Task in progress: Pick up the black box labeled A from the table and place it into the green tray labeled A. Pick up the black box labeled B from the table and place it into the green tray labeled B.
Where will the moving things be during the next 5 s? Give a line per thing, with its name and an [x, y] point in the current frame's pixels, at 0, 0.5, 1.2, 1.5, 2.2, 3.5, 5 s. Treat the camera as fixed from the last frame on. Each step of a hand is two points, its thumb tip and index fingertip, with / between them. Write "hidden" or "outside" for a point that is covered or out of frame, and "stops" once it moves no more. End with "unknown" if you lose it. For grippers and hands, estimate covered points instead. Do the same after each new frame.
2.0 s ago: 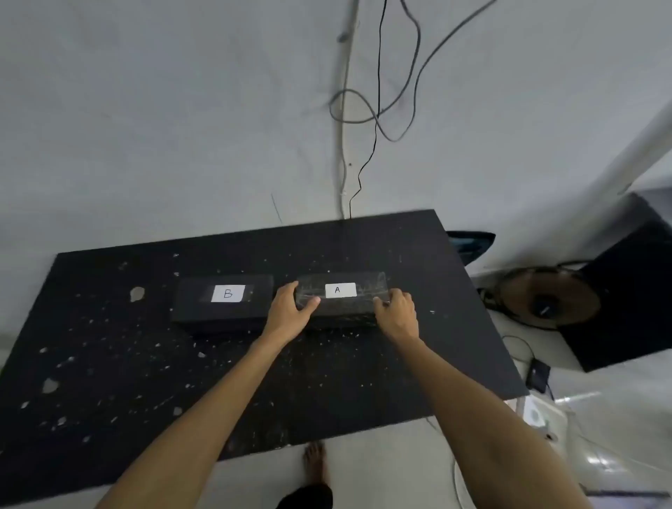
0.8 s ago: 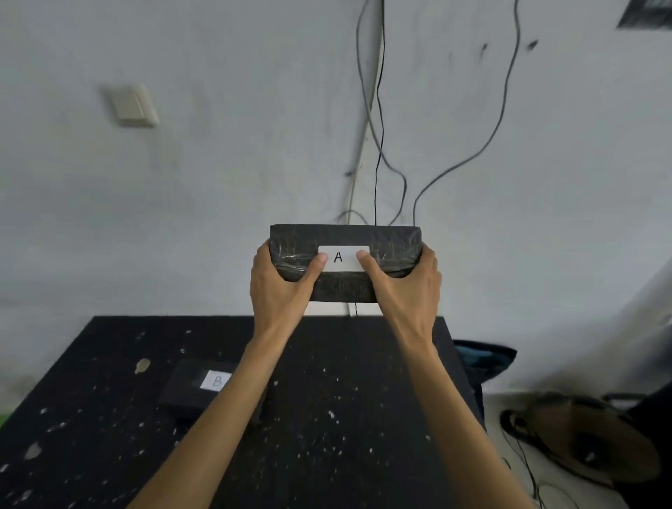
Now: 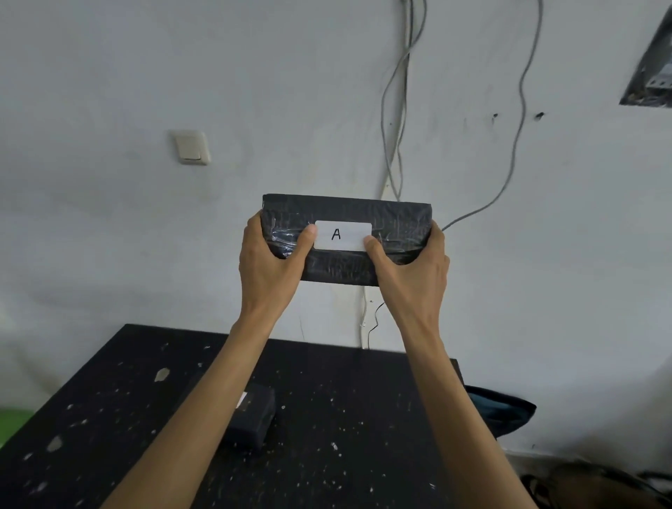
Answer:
black box labeled A: [345, 238] [205, 292] outside outside outside [72, 450] outside
left hand: [311, 227]/[278, 211] [179, 284]/[151, 277] outside outside outside [63, 461]/[57, 457] outside
right hand: [371, 237]/[425, 217] [238, 292]/[284, 264] outside outside outside [95, 461]/[112, 459] outside

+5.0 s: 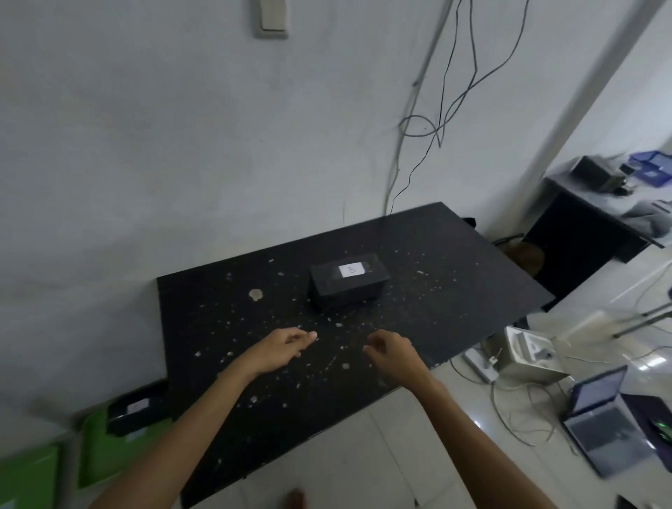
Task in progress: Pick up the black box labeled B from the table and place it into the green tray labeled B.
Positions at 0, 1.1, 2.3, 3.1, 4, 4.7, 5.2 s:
black box labeled B: [349, 279] [384, 251] [454, 29] [309, 144] outside outside outside
left hand: [318, 333]/[313, 340] [364, 253]/[341, 268] [439, 23]/[375, 34] [288, 144]/[237, 166] outside outside outside
right hand: [364, 348]/[366, 347] [396, 240]/[407, 251] [479, 19]/[483, 10] [330, 132]/[332, 111] [5, 460]/[57, 401] outside outside/[19, 420]

